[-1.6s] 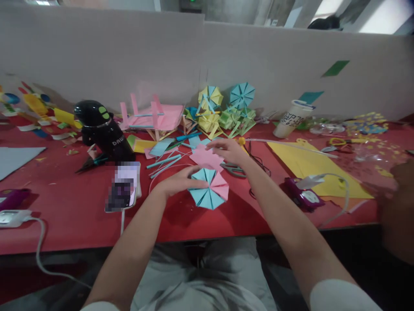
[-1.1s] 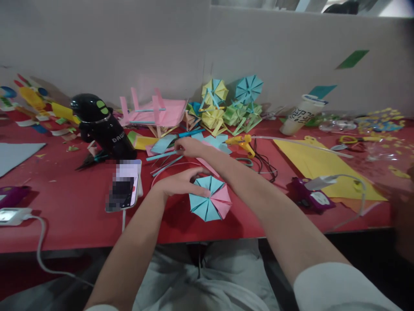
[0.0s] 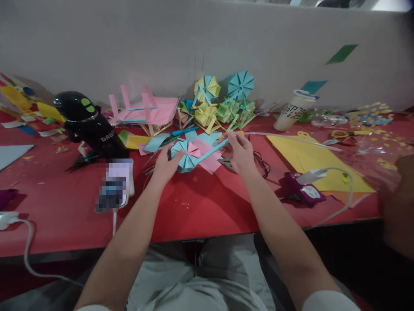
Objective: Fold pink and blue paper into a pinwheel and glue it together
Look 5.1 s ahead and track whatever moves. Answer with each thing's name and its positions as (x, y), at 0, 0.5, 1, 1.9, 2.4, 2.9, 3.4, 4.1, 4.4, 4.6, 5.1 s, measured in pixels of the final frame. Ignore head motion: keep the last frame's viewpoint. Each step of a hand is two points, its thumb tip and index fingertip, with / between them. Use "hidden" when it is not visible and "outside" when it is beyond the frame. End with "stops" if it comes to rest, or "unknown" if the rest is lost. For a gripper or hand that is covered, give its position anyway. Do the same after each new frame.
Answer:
blue and pink paper pinwheel: (187, 154) (179, 158) stops
folded blue paper strip: (213, 151) (204, 153) (199, 143) (193, 140) (196, 141) (187, 138) (184, 133) (192, 150) (192, 151) (190, 154) (191, 149)
gray-green scissors: (228, 163) (228, 163) (231, 163) (232, 162) (229, 162) (227, 156) (237, 166) (223, 171) (222, 172) (221, 170) (222, 166)
left hand: (184, 151)/(179, 146) (199, 160)/(198, 154) (195, 151)/(196, 159) (191, 148)/(191, 163) (192, 150)/(192, 164) (185, 148)/(186, 160) (183, 146)/(183, 158) (192, 156)/(195, 166) (191, 158)/(194, 167) (191, 157)/(192, 165) (193, 155)/(188, 162)
right hand: (228, 131)/(224, 137) (218, 140)/(217, 139) (230, 157)/(234, 158) (236, 167)/(239, 164) (233, 167)/(231, 161) (234, 162)/(232, 159) (227, 171)/(236, 166) (216, 181)/(224, 177) (215, 182)/(223, 178) (215, 181)/(223, 178) (217, 176)/(226, 176)

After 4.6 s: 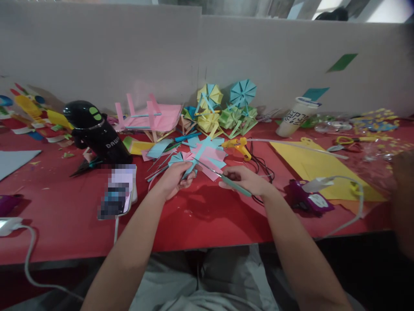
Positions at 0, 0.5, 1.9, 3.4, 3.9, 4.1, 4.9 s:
blue and pink paper pinwheel: (181, 162) (181, 162) (181, 162) (184, 165) (190, 163) (190, 160) (189, 159)
folded blue paper strip: (195, 162) (195, 156) (190, 153) (204, 156) (202, 158) (203, 156) (215, 158)
gray-green scissors: (225, 177) (226, 173) (224, 168) (205, 156) stops
left hand: (195, 164)/(196, 172) (197, 162)/(192, 168) (192, 159)/(190, 164) (182, 163)/(174, 158) (189, 164)/(181, 152) (190, 164)/(176, 149) (188, 161)/(177, 149)
right hand: (219, 189)/(227, 185) (221, 183)/(230, 183) (220, 175)/(230, 176) (203, 152)/(205, 152) (203, 153)/(202, 155) (204, 151)/(203, 153) (209, 148)/(211, 152)

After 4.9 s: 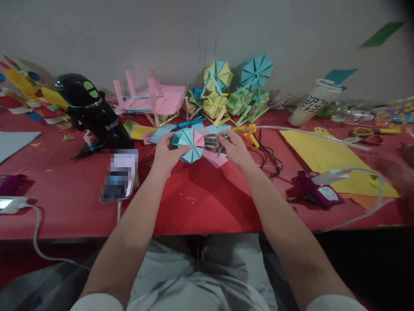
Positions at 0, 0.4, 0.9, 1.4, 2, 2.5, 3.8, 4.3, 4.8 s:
folded blue paper strip: (221, 145) (223, 153) (224, 152) (224, 152) (224, 152) (224, 152) (208, 141) (212, 142) (212, 152)
yellow hot glue gun: (246, 132) (246, 132) (246, 132) (246, 131) (242, 117) (246, 113) (247, 116) (235, 128) (230, 130)
left hand: (192, 147)/(180, 133) (193, 147)/(183, 135) (192, 148)/(182, 131) (194, 146)/(182, 133) (192, 149)/(186, 137) (207, 156)/(213, 155) (204, 152)/(206, 141) (208, 156)/(210, 146) (218, 169)/(212, 138)
right hand: (215, 134)/(216, 138) (222, 144)/(219, 144) (246, 146)/(257, 153) (242, 140)/(250, 139) (235, 127)/(240, 134) (235, 120)/(232, 128) (233, 125)/(233, 126) (212, 138)/(221, 137) (213, 142)/(218, 142)

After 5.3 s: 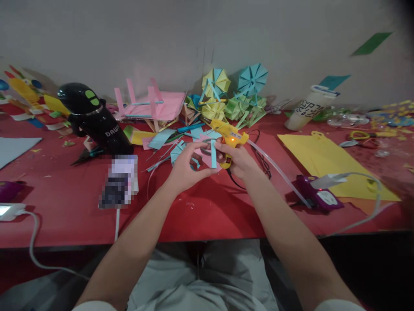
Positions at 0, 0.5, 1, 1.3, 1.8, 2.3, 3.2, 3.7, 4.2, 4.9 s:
folded blue paper strip: (213, 155) (211, 157) (195, 154) (196, 156) (198, 158) (198, 157) (199, 159) (201, 161) (202, 161) (190, 142)
yellow hot glue gun: (230, 135) (227, 135) (246, 135) (237, 155) (233, 159) (234, 159) (235, 157) (236, 156) (237, 154) (233, 157)
left hand: (218, 172)/(209, 147) (219, 175)/(211, 140) (203, 168)/(194, 144) (201, 171)/(195, 147) (202, 172)/(198, 147) (203, 173)/(198, 148) (205, 175)/(200, 149) (207, 177)/(202, 150) (208, 178)/(203, 152) (180, 145)/(204, 134)
right hand: (214, 144)/(218, 145) (210, 147)/(215, 147) (228, 145)/(231, 147) (225, 169)/(224, 166) (224, 172)/(223, 171) (227, 171)/(226, 171) unknown

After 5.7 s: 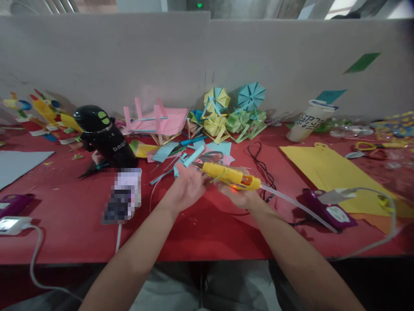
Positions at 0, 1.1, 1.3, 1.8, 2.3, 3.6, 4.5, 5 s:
folded blue paper strip: (193, 156) (194, 157) (195, 157) (194, 156) (183, 150) (189, 152) (219, 187) (221, 177)
yellow hot glue gun: (232, 177) (232, 176) (233, 176) (235, 170) (246, 161) (251, 150) (250, 153) (250, 153)
left hand: (174, 158)/(220, 156) (182, 153)/(210, 147) (183, 156)/(214, 147) (179, 152)/(206, 144) (167, 147)/(193, 140) (185, 156)/(191, 142) (223, 210)/(226, 172) (215, 197)/(211, 159)
right hand: (216, 184)/(219, 188) (218, 184)/(221, 188) (218, 183)/(220, 187) (220, 176)/(225, 183) (227, 167)/(229, 168) (245, 162)/(253, 156) (224, 174)/(221, 174) (229, 167)/(230, 169)

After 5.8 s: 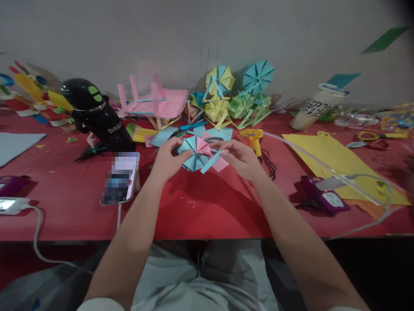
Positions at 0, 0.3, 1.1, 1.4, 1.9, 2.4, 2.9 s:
folded blue paper strip: (212, 162) (210, 165) (215, 147) (214, 146) (210, 148) (207, 150) (205, 152)
right hand: (221, 153)/(220, 154) (218, 156)/(218, 158) (225, 141)/(225, 145) (223, 142)/(224, 144) (218, 144)/(217, 145) (211, 149)/(212, 150) (208, 151)/(211, 153)

